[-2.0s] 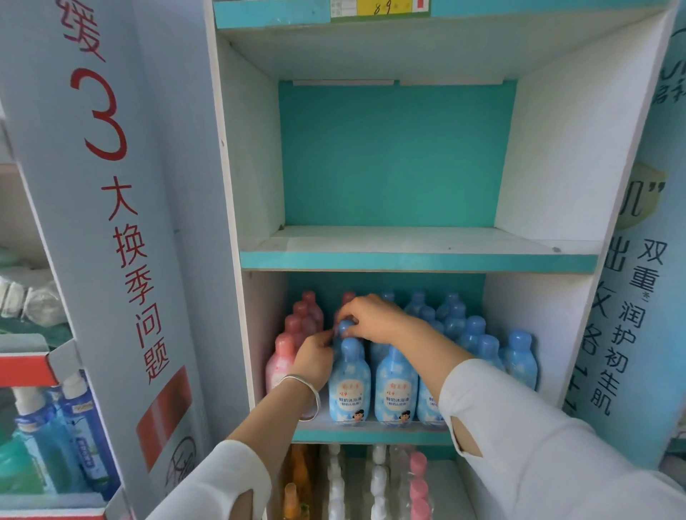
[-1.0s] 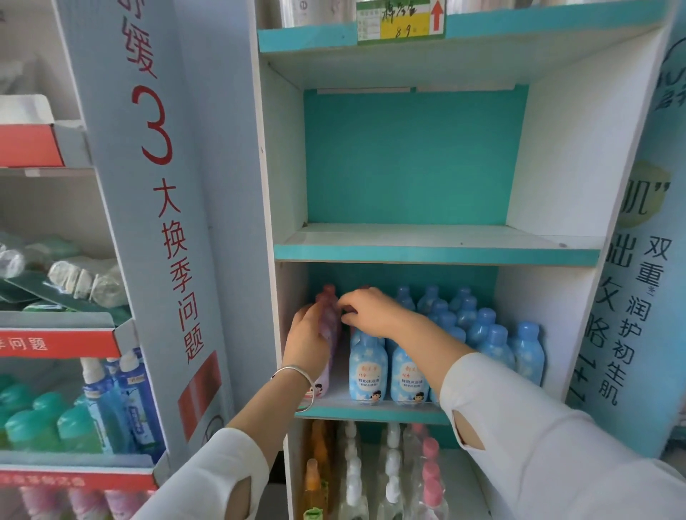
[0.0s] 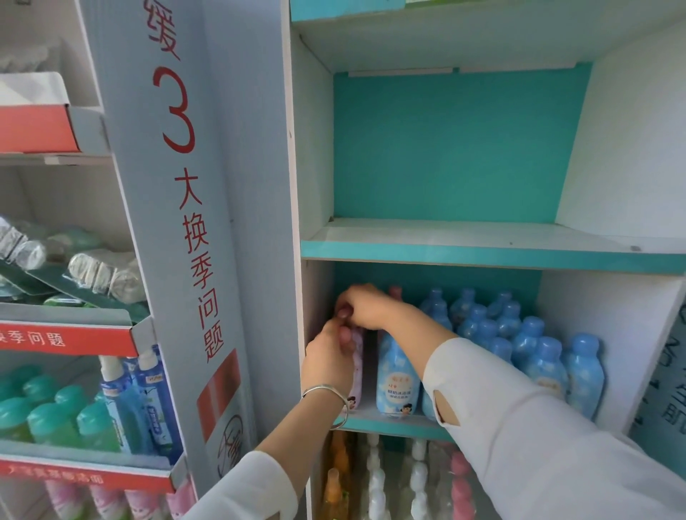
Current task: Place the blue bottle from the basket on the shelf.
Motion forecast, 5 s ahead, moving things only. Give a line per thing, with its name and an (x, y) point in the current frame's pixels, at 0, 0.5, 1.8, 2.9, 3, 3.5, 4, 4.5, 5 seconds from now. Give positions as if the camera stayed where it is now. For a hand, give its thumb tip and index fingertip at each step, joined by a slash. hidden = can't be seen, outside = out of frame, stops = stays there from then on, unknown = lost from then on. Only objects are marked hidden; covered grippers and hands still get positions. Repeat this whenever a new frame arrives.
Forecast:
left hand: (345, 335)/(343, 320) (344, 318)/(335, 300) (356, 291)/(363, 304) (400, 315)/(408, 306) (411, 325)/(415, 306) (413, 358)/(410, 331) (418, 354)/(405, 315) (401, 319)/(407, 311) (420, 326)/(418, 306)
right hand: (344, 307)/(341, 318) (374, 294)/(359, 293) (361, 290)/(363, 295) (425, 290)/(419, 289) (444, 294)/(436, 291) (449, 355)/(444, 333) (443, 354)/(442, 335) (434, 312)/(429, 309) (442, 316)/(436, 299)

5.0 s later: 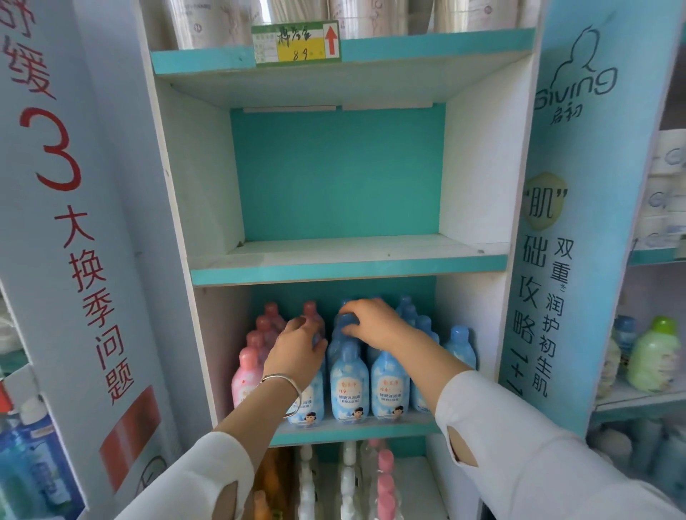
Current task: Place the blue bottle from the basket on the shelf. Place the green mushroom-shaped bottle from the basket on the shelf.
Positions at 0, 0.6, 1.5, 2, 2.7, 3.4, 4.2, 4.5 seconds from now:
green mushroom-shaped bottle: hidden hidden outside outside outside (635, 425) (427, 304) (309, 196)
left hand: (320, 336)/(321, 318) (410, 428)/(415, 407) outside outside outside outside/(614, 363) (439, 302)/(409, 270) (292, 198)/(268, 168)
right hand: (343, 325)/(340, 310) (410, 417)/(401, 394) outside outside outside (613, 442)/(589, 412) (415, 322)/(416, 293) (292, 212)/(299, 190)

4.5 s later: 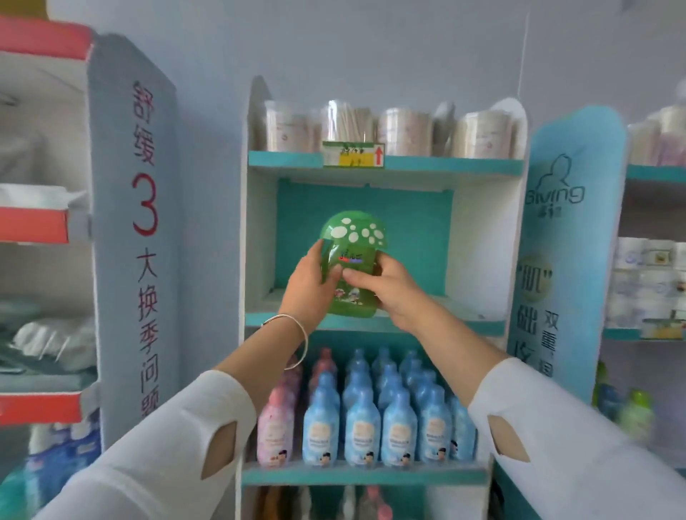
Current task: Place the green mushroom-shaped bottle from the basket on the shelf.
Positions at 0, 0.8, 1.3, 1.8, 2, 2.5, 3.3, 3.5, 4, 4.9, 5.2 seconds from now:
green mushroom-shaped bottle: (352, 264) (304, 254) (297, 261) (297, 259) stops
green mushroom-shaped bottle: hidden hidden hidden hidden hidden hidden outside outside outside (533, 399) (402, 262)
left hand: (341, 266)/(322, 239) (298, 259)/(296, 258) (296, 272)/(292, 271) (308, 266)/(306, 257) (334, 262)/(336, 257) (596, 411)/(576, 410) outside outside outside (509, 366)/(495, 334) (352, 254)/(354, 247)
right hand: (339, 276)/(346, 260) (300, 259)/(305, 253) (299, 273)/(299, 265) (309, 257)/(317, 256) (329, 255)/(336, 256) (584, 403)/(574, 400) outside outside outside (496, 404)/(486, 372) (381, 275)/(386, 259)

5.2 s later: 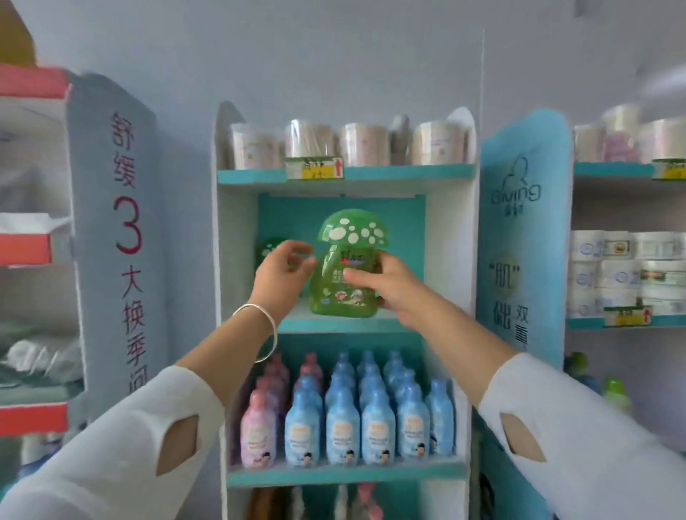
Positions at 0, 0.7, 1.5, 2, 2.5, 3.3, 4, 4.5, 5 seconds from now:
green mushroom-shaped bottle: (348, 264) (286, 272) (274, 271) stops
green mushroom-shaped bottle: outside outside outside outside outside outside outside (610, 478) (382, 324)
left hand: (313, 259)/(315, 253) (268, 281)/(272, 271) (272, 278)/(271, 271) (365, 302)/(364, 306) (683, 511)/(672, 494) outside outside (595, 419)/(556, 390) (389, 280)/(370, 265)
right hand: (340, 277)/(345, 262) (281, 280)/(286, 273) (283, 284)/(290, 279) (368, 300)/(361, 298) (668, 504)/(654, 504) outside outside (576, 486)/(558, 458) (373, 335)/(366, 312)

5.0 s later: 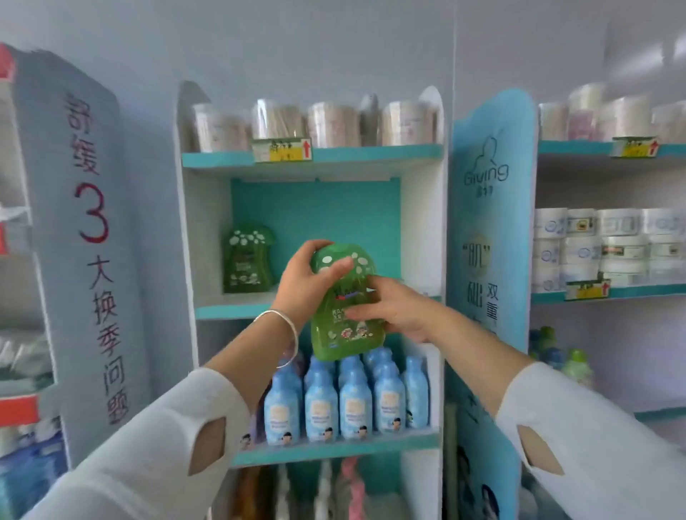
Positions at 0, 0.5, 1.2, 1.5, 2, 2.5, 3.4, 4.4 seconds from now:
green mushroom-shaped bottle: (346, 301) (260, 247) (244, 260) stops
green mushroom-shaped bottle: hidden hidden hidden hidden hidden outside outside (559, 501)
left hand: (357, 260)/(339, 246) (235, 266)/(247, 251) (240, 272)/(239, 262) (242, 270)/(239, 261) (338, 285)/(337, 281) outside outside (549, 486)/(537, 472)
right hand: (343, 314)/(337, 293) (252, 261)/(264, 244) (245, 280)/(255, 274) (252, 281)/(261, 275) (335, 285)/(333, 283) outside outside (533, 431)/(522, 399)

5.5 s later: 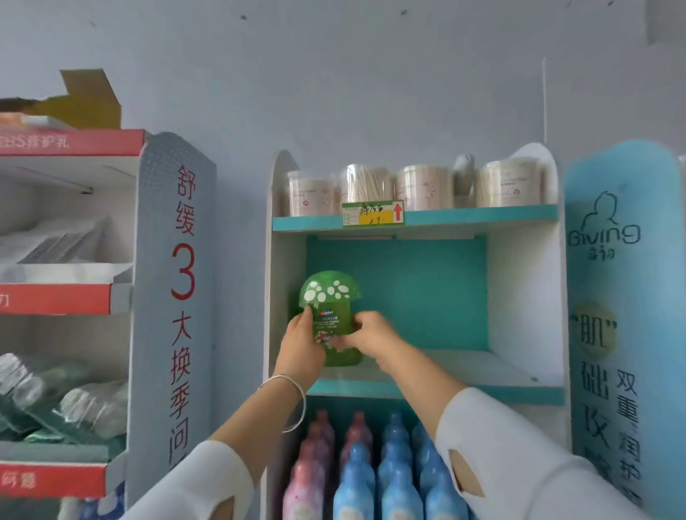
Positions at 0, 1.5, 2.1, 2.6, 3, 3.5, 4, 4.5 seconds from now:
green mushroom-shaped bottle: (330, 318) (316, 326) (324, 337) hidden hidden hidden hidden hidden
left hand: (310, 341)/(311, 300) (314, 354)/(304, 316) (439, 395)/(441, 375) outside unknown
right hand: (323, 346)/(336, 334) (308, 346)/(322, 340) (444, 377)/(431, 365) outside unknown

